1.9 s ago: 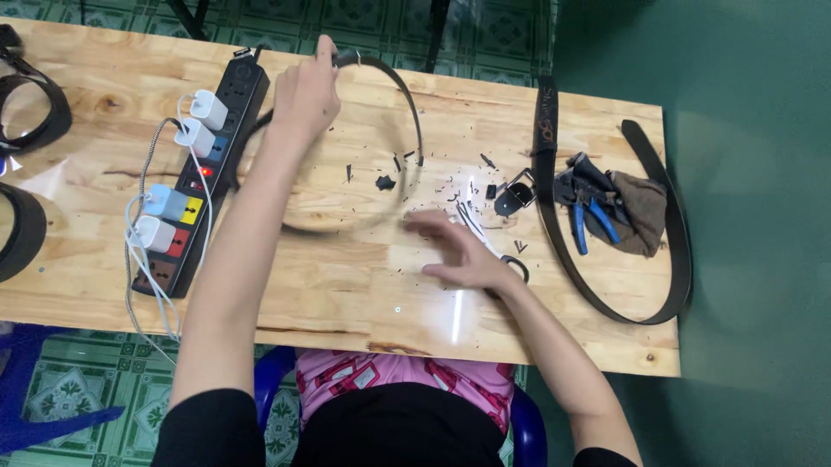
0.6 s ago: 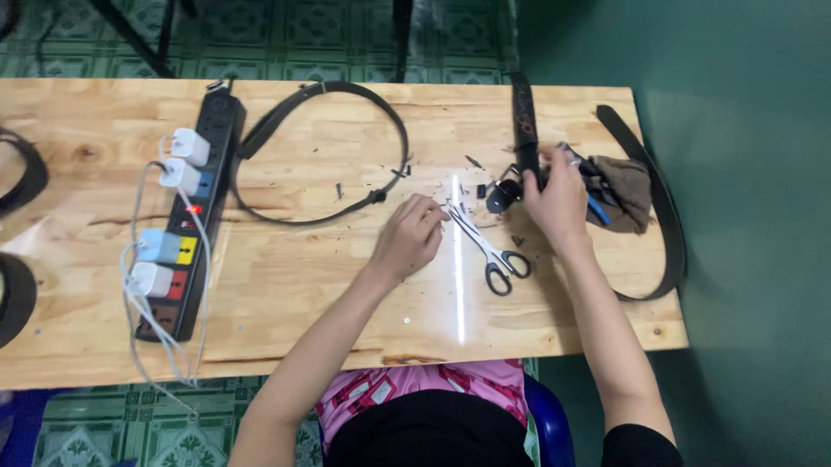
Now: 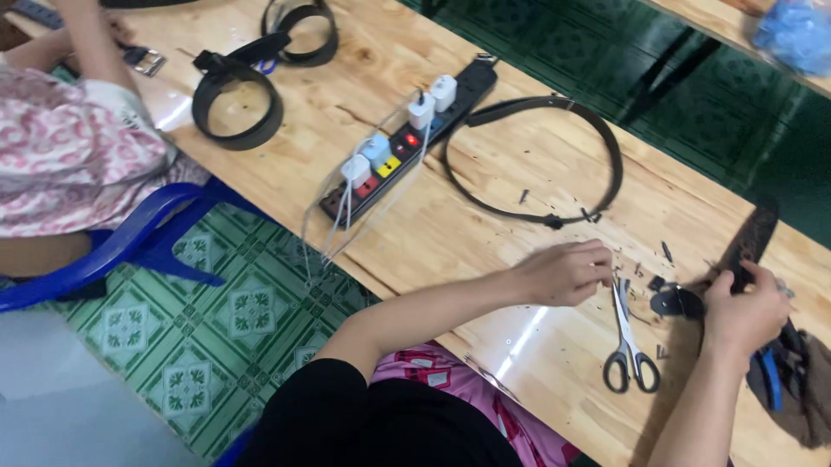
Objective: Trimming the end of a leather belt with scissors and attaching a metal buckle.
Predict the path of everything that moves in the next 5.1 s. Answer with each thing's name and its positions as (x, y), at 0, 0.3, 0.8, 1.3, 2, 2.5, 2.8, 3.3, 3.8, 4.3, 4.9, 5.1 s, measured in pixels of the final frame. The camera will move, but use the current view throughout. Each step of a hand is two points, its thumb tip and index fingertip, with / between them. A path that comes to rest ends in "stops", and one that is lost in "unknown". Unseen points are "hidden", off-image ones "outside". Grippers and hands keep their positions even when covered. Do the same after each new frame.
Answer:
wide black leather belt strap: (750, 246) (746, 236) (730, 254) (591, 243) (599, 252) (606, 255) (602, 251) (600, 255) (696, 432) (736, 466) outside outside
left hand: (595, 277)/(605, 284) (593, 278)/(600, 286) (604, 277)/(618, 276) (606, 259)/(615, 255) (603, 261)/(622, 257) (608, 276)/(631, 262) (607, 274)/(596, 279) (607, 273)/(612, 268) (581, 219)/(582, 205) (609, 260)/(606, 252) (580, 212)/(582, 197) (592, 232)/(591, 218)
right hand: (730, 276)/(742, 265) (718, 268)/(734, 261) (695, 279)/(692, 268) (602, 292)/(584, 284) (585, 295)/(615, 274) (595, 287)/(632, 273) (595, 285)/(626, 273) (598, 283)/(625, 269) (604, 280)/(641, 270) (614, 278)/(650, 268) stops

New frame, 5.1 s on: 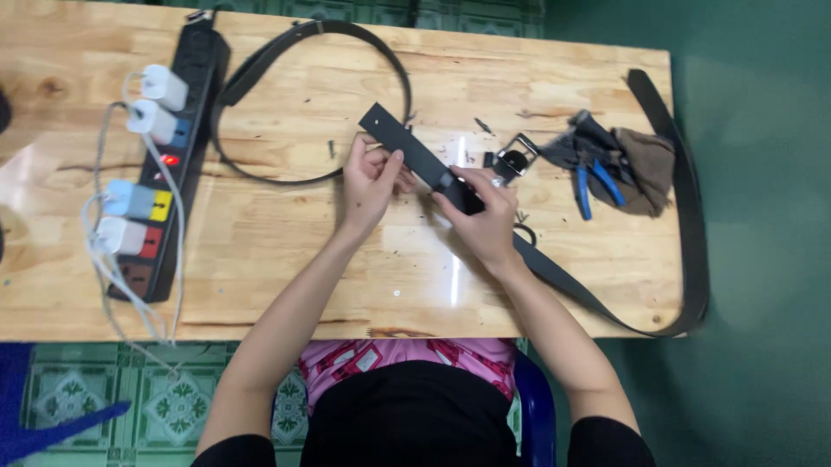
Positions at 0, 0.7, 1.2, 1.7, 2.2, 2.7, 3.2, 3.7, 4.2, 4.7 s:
wide black leather belt strap: (610, 315) (591, 297) (592, 280) (589, 285) (600, 293) (527, 307) (527, 302) (526, 307) stops
metal buckle with black leather tab: (515, 157) (506, 162) (511, 157) (488, 155) (479, 158) (484, 121) (480, 125) (468, 127) (463, 130) (460, 133)
left hand: (399, 154)/(391, 140) (362, 142)/(346, 129) (374, 143)/(369, 111) (408, 162)/(415, 130) (416, 165)/(428, 146) (435, 150)/(448, 137) (437, 155)/(453, 147) (443, 160)/(449, 156) (440, 155)/(447, 151) (438, 158)/(447, 148)
right hand: (434, 193)/(451, 167) (510, 166)/(517, 146) (523, 164)/(529, 158) (503, 166)/(504, 157) (502, 163)/(505, 154) (500, 122)/(507, 116) (489, 130)/(502, 129) (465, 141)/(485, 124) (470, 147)/(481, 135) (456, 158)/(475, 141)

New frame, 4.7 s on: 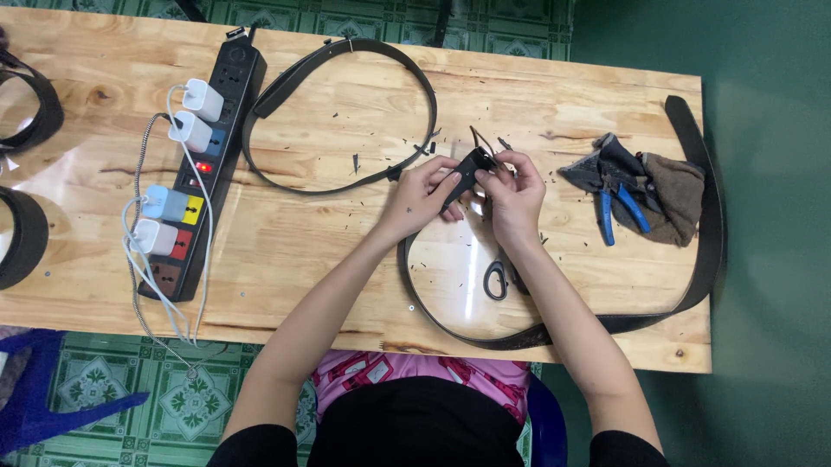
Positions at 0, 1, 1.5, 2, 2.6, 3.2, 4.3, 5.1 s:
left hand: (458, 177)/(468, 168) (453, 173)/(458, 154) (454, 179)/(459, 158) (457, 178)/(457, 155) (457, 180)/(459, 159) (452, 174)/(451, 150) (450, 184)/(447, 156) (455, 173)/(453, 158)
right hand: (476, 177)/(496, 161) (462, 174)/(470, 160) (461, 175)/(465, 162) (460, 171)/(464, 162) (462, 171)/(470, 166) (462, 171)/(480, 158) (458, 190)/(462, 187) (460, 179)/(462, 174)

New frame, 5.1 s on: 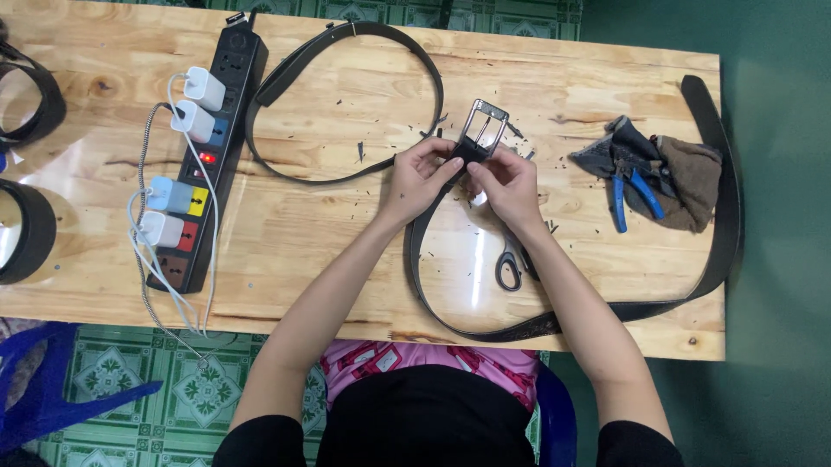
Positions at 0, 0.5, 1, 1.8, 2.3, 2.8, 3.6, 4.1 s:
wide black leather belt strap: (543, 324) (544, 323) (543, 324) (556, 316) (557, 315) (584, 320) (569, 351) (585, 369)
metal buckle with black leather tab: (480, 131) (479, 135) (482, 140) (439, 102) (385, 91) (482, 125) (474, 121) (472, 133)
left hand: (461, 160)/(460, 144) (460, 162)/(456, 140) (464, 165)/(459, 137) (433, 136)/(437, 136) (397, 129)/(401, 132) (468, 160)/(461, 158) (463, 156)/(456, 158) (461, 166)/(466, 149)
right hand: (467, 166)/(469, 161) (467, 167)/(466, 166) (473, 170)/(470, 162) (607, 133)/(600, 128) (615, 134)/(609, 128) (704, 127)/(691, 125) (719, 258)/(749, 241) (768, 228)/(789, 213)

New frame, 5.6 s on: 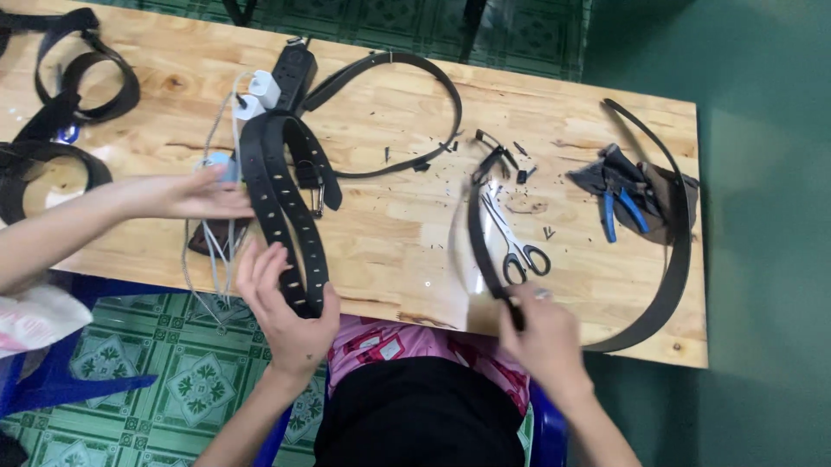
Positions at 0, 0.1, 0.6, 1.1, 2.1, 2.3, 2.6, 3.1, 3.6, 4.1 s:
wide black leather belt strap: (600, 348) (631, 347) (716, 351) (691, 341) stops
metal buckle with black leather tab: (495, 149) (510, 148) (593, 165) stops
black perforated belt with buckle: (301, 301) (312, 294) (352, 287) (340, 314) (458, 347) (465, 340) (466, 330) (457, 327) (443, 326) (450, 330)
left hand: (324, 281)/(285, 251) (327, 277)/(284, 244) (346, 245)/(296, 222) (431, 278)/(456, 231) (331, 199)/(313, 154) (376, 175)/(362, 117) (423, 142)/(417, 95) (424, 148)/(425, 112) (421, 150)/(428, 123) (424, 151)/(431, 126)
right hand: (501, 306)/(508, 292) (535, 300)/(544, 289) (620, 277)/(627, 273) (537, 242)/(560, 211) (592, 225)/(607, 175) (586, 222)/(605, 172) (558, 226)/(578, 176) (553, 212)/(564, 151) (520, 208)/(537, 156) (516, 215)/(518, 164)

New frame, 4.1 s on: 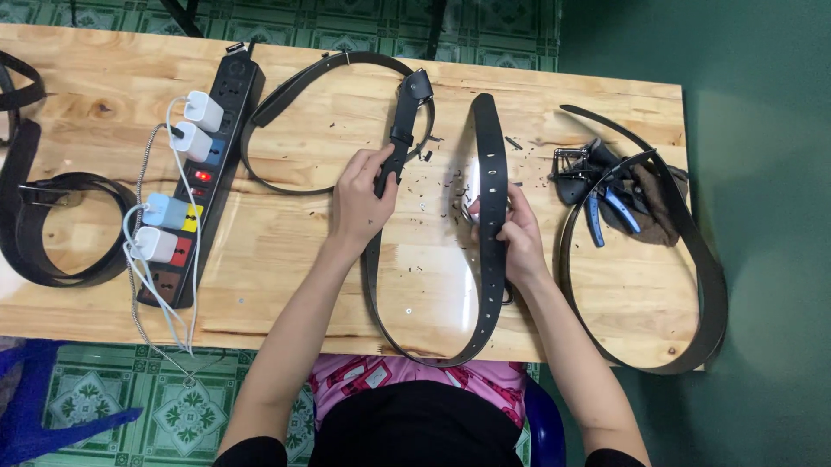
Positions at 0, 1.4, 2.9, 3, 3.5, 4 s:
black perforated belt with buckle: (435, 363) (398, 403) (392, 446) (388, 446) (425, 370) (380, 443)
left hand: (389, 173)/(394, 145) (471, 265)/(485, 197) (445, 209)/(452, 187) (441, 210)/(451, 185) (439, 212)/(449, 180) (440, 211)/(456, 187)
right hand: (497, 236)/(495, 178) (519, 211)/(482, 203) (613, 269)/(617, 282) (614, 226)/(616, 225) (507, 324)/(473, 316) (579, 437)/outside

